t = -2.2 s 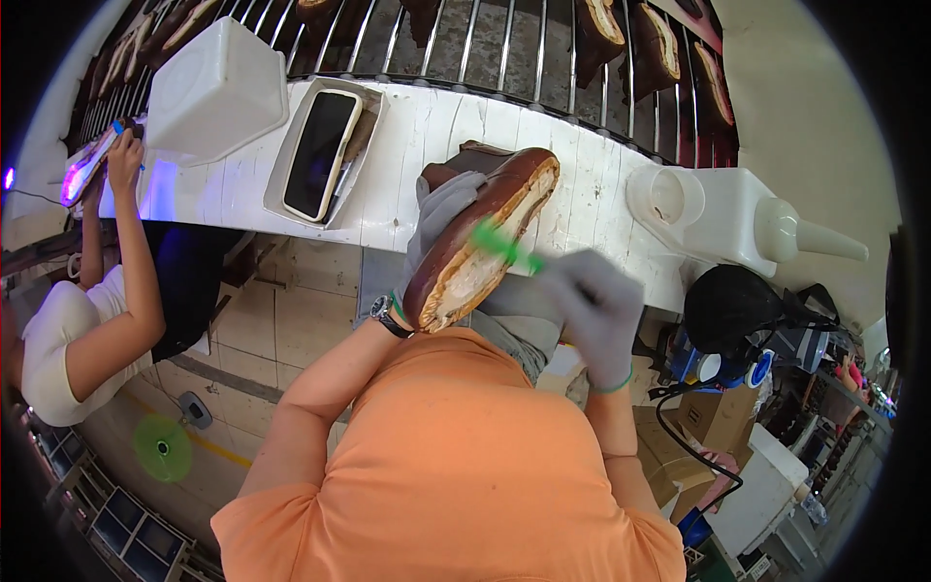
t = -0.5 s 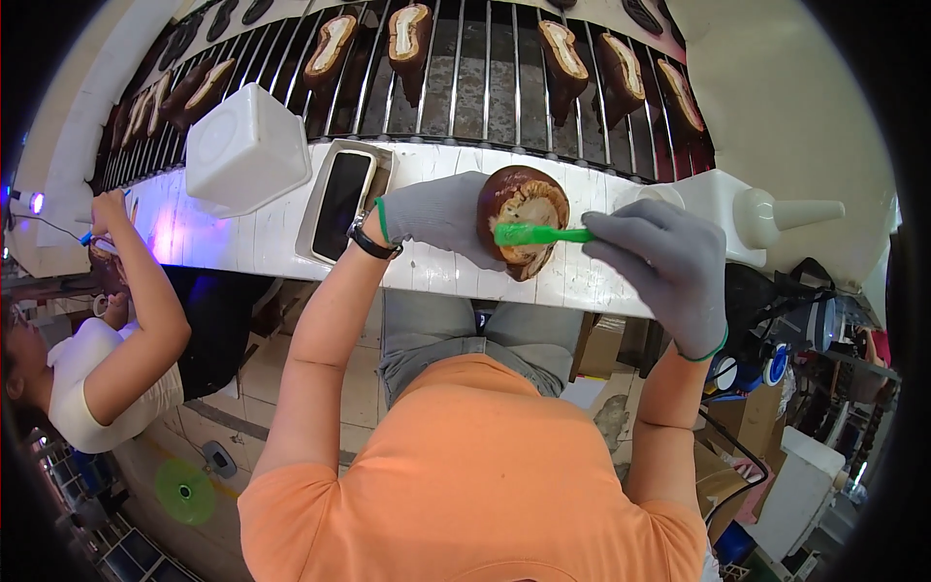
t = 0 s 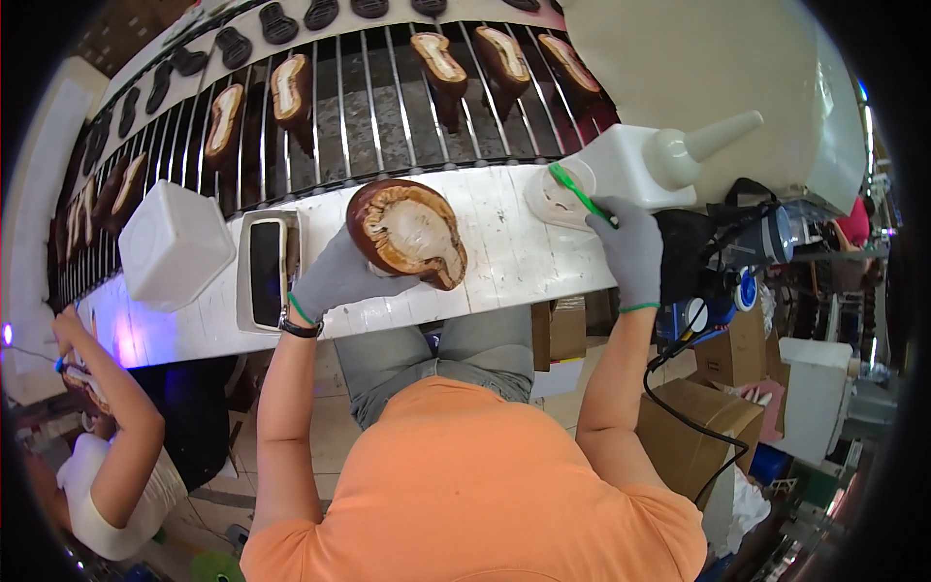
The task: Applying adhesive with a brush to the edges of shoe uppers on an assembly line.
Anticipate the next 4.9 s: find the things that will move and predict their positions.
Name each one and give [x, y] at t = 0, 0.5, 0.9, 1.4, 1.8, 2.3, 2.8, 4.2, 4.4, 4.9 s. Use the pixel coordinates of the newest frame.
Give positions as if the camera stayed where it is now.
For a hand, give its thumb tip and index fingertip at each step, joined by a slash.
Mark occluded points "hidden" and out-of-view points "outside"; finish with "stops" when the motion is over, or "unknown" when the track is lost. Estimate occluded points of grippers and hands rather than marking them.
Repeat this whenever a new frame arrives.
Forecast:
brown leather boot upper: [406, 233] [403, 260] [374, 282] [405, 278] [410, 277] [426, 270] [414, 282] [395, 257] [375, 253] [387, 262]
green toothbrush: [582, 196] [566, 203] [565, 176] [479, 280] [480, 226] [463, 139] [473, 194] [476, 224] [483, 284] [474, 276]
left hand: [417, 282]/[410, 211] [363, 224]/[403, 219] [337, 260]/[387, 247] [367, 238]/[394, 223] [398, 257]/[397, 215] [443, 293]/[398, 209] [409, 274]/[408, 219] [349, 223]/[377, 205] [332, 216]/[355, 201] [345, 217]/[371, 209]
right hand: [584, 215]/[589, 202] [577, 224]/[578, 217] [574, 201]/[554, 186] [504, 283]/[487, 256] [504, 242]/[493, 216] [495, 163]/[488, 144] [505, 205]/[488, 181] [508, 237]/[497, 227] [506, 276]/[490, 266] [501, 274]/[489, 260]

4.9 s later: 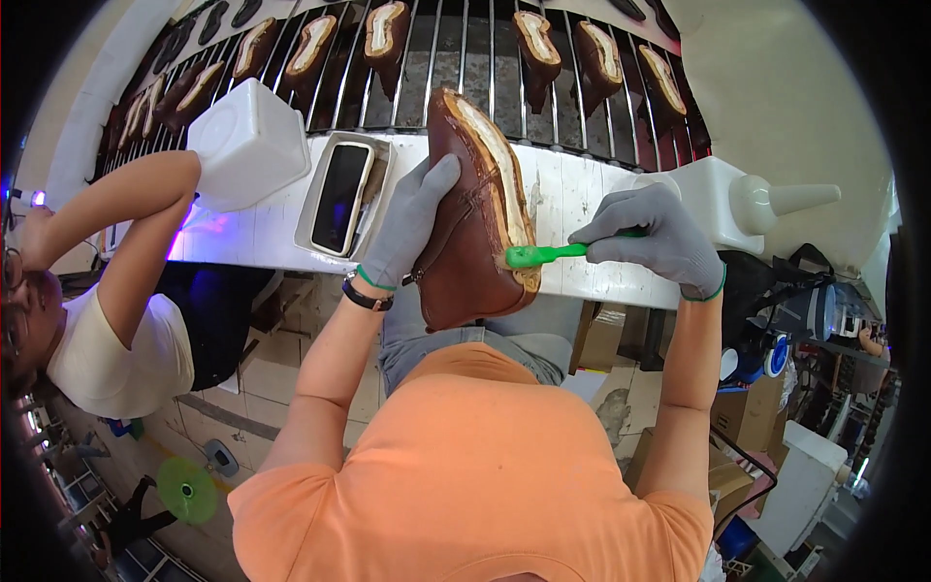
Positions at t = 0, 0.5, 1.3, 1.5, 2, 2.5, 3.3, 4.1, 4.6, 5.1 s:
brown leather boot upper: [476, 215] [485, 260] [485, 300] [486, 297] [442, 246] [452, 239] [465, 183] [482, 271] [486, 297] [470, 307]
green toothbrush: [563, 252] [566, 254] [561, 241] [581, 243] [616, 207] [592, 210] [538, 171] [551, 234] [539, 220] [575, 242]
left hand: [449, 157]/[471, 160] [486, 176]/[510, 188] [589, 306]/[574, 271] [569, 307]/[564, 272] [516, 228]/[524, 195] [517, 211]/[512, 178] [429, 136]/[448, 129] [514, 216]/[522, 202] [555, 330]/[565, 301] [552, 327]/[568, 294]
right hand: [589, 258]/[580, 241] [594, 258]/[581, 239] [582, 240]/[570, 219] [598, 240]/[581, 220] [616, 218]/[600, 215] [593, 223]/[583, 201] [559, 187]/[553, 175] [575, 236]/[555, 220] [560, 223]/[538, 208] [584, 228]/[575, 220]

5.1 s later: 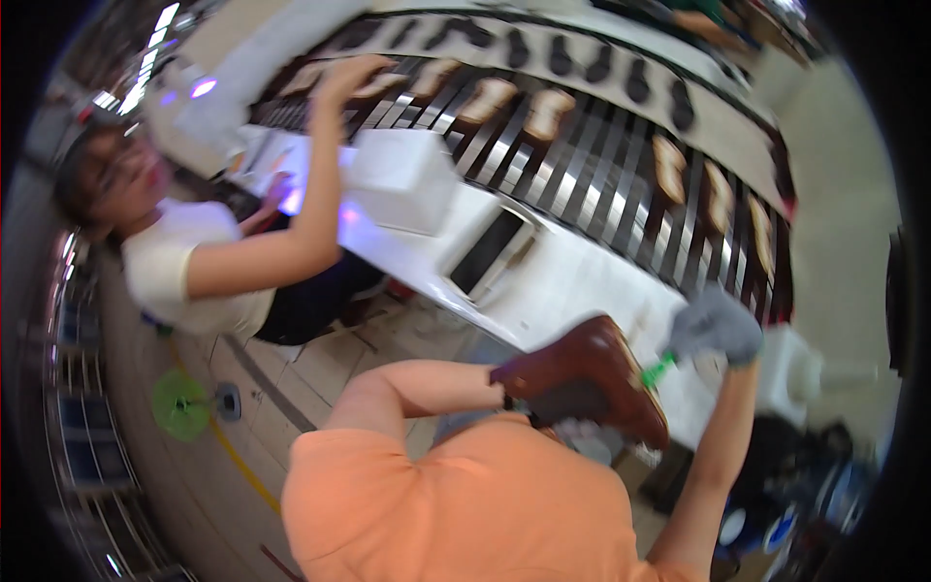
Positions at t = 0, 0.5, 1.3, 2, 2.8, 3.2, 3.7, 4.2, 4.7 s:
brown leather boot upper: [589, 378] [592, 322] [599, 311] [589, 242] [584, 139] stops
green toothbrush: [663, 364] [727, 373] [685, 367] [678, 368] [671, 364] [673, 359] [676, 353] [678, 347] [650, 322]
left hand: [623, 423]/[644, 402] [626, 309]/[637, 298] [562, 369]/[584, 296] [575, 271]/[583, 244] [676, 274]/[692, 246] [779, 408]/[829, 385] [765, 444]/[791, 429] [650, 300]/[649, 297] [626, 308]/[632, 295]
right hand: [675, 355]/[670, 347] [718, 374]/[706, 370] [680, 378]/[671, 373] [677, 379]/[664, 372] [671, 374]/[654, 366] [670, 370]/[654, 361] [672, 368]/[654, 358] [677, 357]/[662, 339] [645, 314]/[629, 302]

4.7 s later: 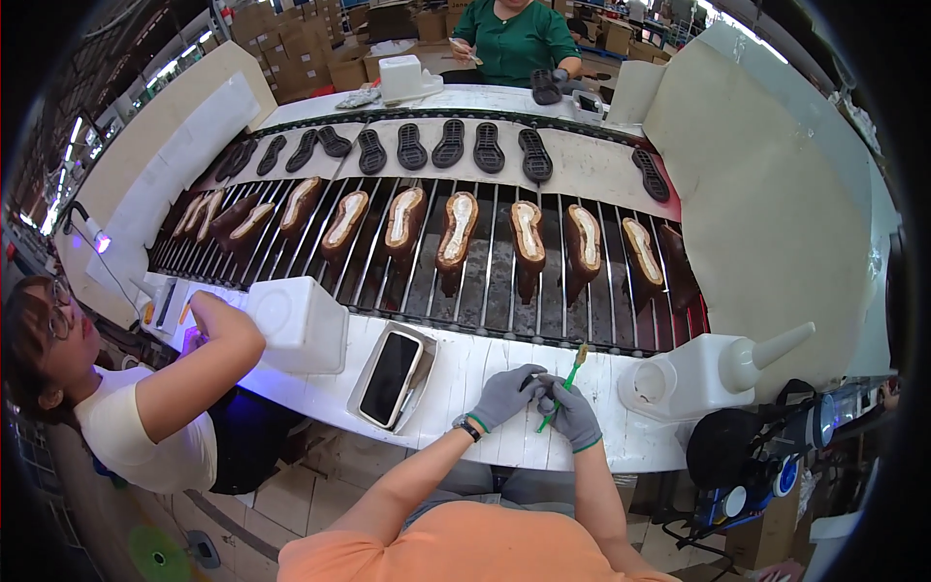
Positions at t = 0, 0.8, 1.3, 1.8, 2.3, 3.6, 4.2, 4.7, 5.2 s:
green toothbrush: [564, 387] [563, 387] [558, 397] [561, 393] [610, 263] [662, 393] [652, 393] [647, 427] [647, 427]
brown leather boot upper: [583, 244] [583, 244] [583, 244] [583, 244] [583, 244] [442, 389] [444, 408] [455, 397] [459, 393]
left hand: [537, 384]/[540, 368] [538, 384]/[542, 370] [544, 376]/[544, 368] [542, 380]/[542, 370] [539, 380]/[543, 373] [494, 409]/[469, 371] [466, 436]/[448, 403] [460, 407]/[466, 383] [452, 398]/[465, 382]
right hand: [558, 382]/[538, 376] [558, 381]/[540, 373] [561, 385]/[552, 366] [562, 379]/[552, 362] [583, 272]/[595, 273] [656, 409]/[661, 401] [652, 411]/[655, 414] [644, 426]/[646, 421] [567, 374]/[565, 359]

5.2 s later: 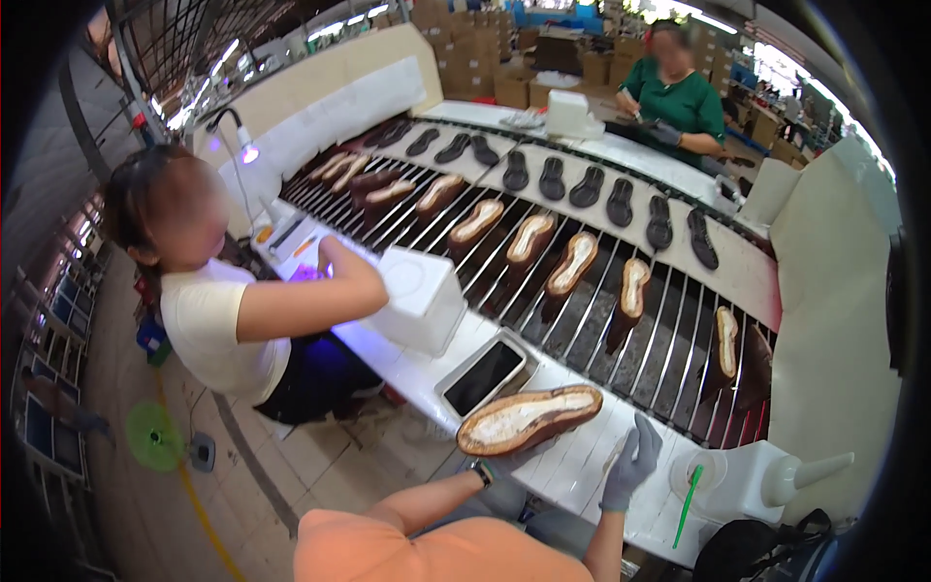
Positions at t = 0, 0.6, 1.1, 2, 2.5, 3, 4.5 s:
green toothbrush: [687, 506] [687, 506] [687, 506] [687, 506] [687, 506] [684, 497] [700, 466]
brown leather boot upper: [528, 420] [539, 416] [540, 417] [543, 419] [509, 423] [496, 416] [541, 467]
left hand: [524, 420]/[540, 412] [554, 443]/[559, 416] unknown
right hand: [635, 434]/[639, 420] [694, 363]/[699, 330] [639, 444]/[622, 438] [636, 443]/[619, 431] [653, 456]/[643, 444] [668, 512]/[685, 509] [688, 488]/[691, 471]

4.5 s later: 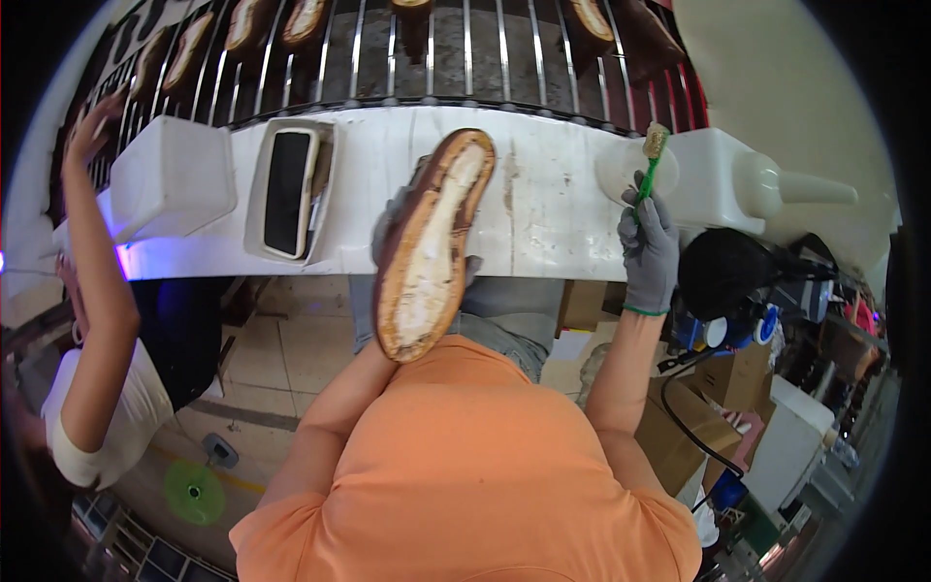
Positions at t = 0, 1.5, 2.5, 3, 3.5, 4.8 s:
green toothbrush: [649, 172] [535, 171] [502, 255] [483, 302] [520, 246] [548, 147]
brown leather boot upper: [432, 244] [467, 250] [460, 248] [461, 253] [455, 255] [482, 178]
left hand: [476, 258]/[441, 203] [483, 251]/[442, 227] [482, 265]/[442, 207] [495, 277]/[465, 199] [481, 285]/[475, 206] [458, 239]/[488, 177]
right hand: [641, 201]/[633, 176] [547, 196]/[548, 180] [522, 276]/[519, 254] [511, 318]/[506, 287] [538, 270]/[537, 240] [575, 178]/[579, 148]

